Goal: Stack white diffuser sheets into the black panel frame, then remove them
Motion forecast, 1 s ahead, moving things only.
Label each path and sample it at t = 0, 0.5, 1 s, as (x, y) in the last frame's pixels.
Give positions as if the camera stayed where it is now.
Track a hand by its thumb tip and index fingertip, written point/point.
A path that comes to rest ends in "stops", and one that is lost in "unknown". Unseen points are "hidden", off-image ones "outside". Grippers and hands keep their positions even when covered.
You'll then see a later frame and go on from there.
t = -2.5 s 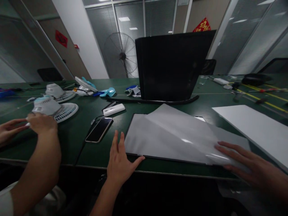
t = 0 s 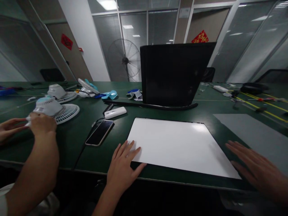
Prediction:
translucent gray diffuser film: (256, 135) (227, 140) (201, 144)
left hand: (142, 162)/(140, 148) (143, 162)/(140, 148) (142, 159)/(124, 139)

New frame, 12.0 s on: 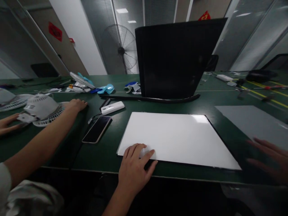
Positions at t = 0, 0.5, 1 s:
translucent gray diffuser film: (256, 126) (218, 127) (192, 128)

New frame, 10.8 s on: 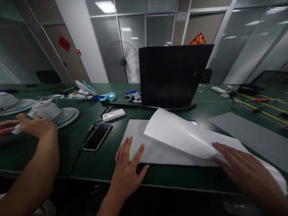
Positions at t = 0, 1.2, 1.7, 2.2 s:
opaque white sheet: (198, 140) (167, 141) stops
translucent gray diffuser film: (252, 133) hidden hidden (188, 143)
left hand: (144, 161)/(144, 145) (145, 164)/(149, 152) (145, 163)/(148, 154) (143, 161)/(146, 147)

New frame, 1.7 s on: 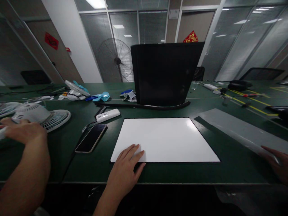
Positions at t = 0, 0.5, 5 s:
opaque white sheet: (161, 139) (161, 139) (256, 139)
translucent gray diffuser film: hidden (182, 139) (207, 126)
black panel frame: (161, 140) (161, 140) (242, 148)
left hand: (141, 162)/(144, 152) (138, 160)/(141, 146) (230, 146)/(219, 142)

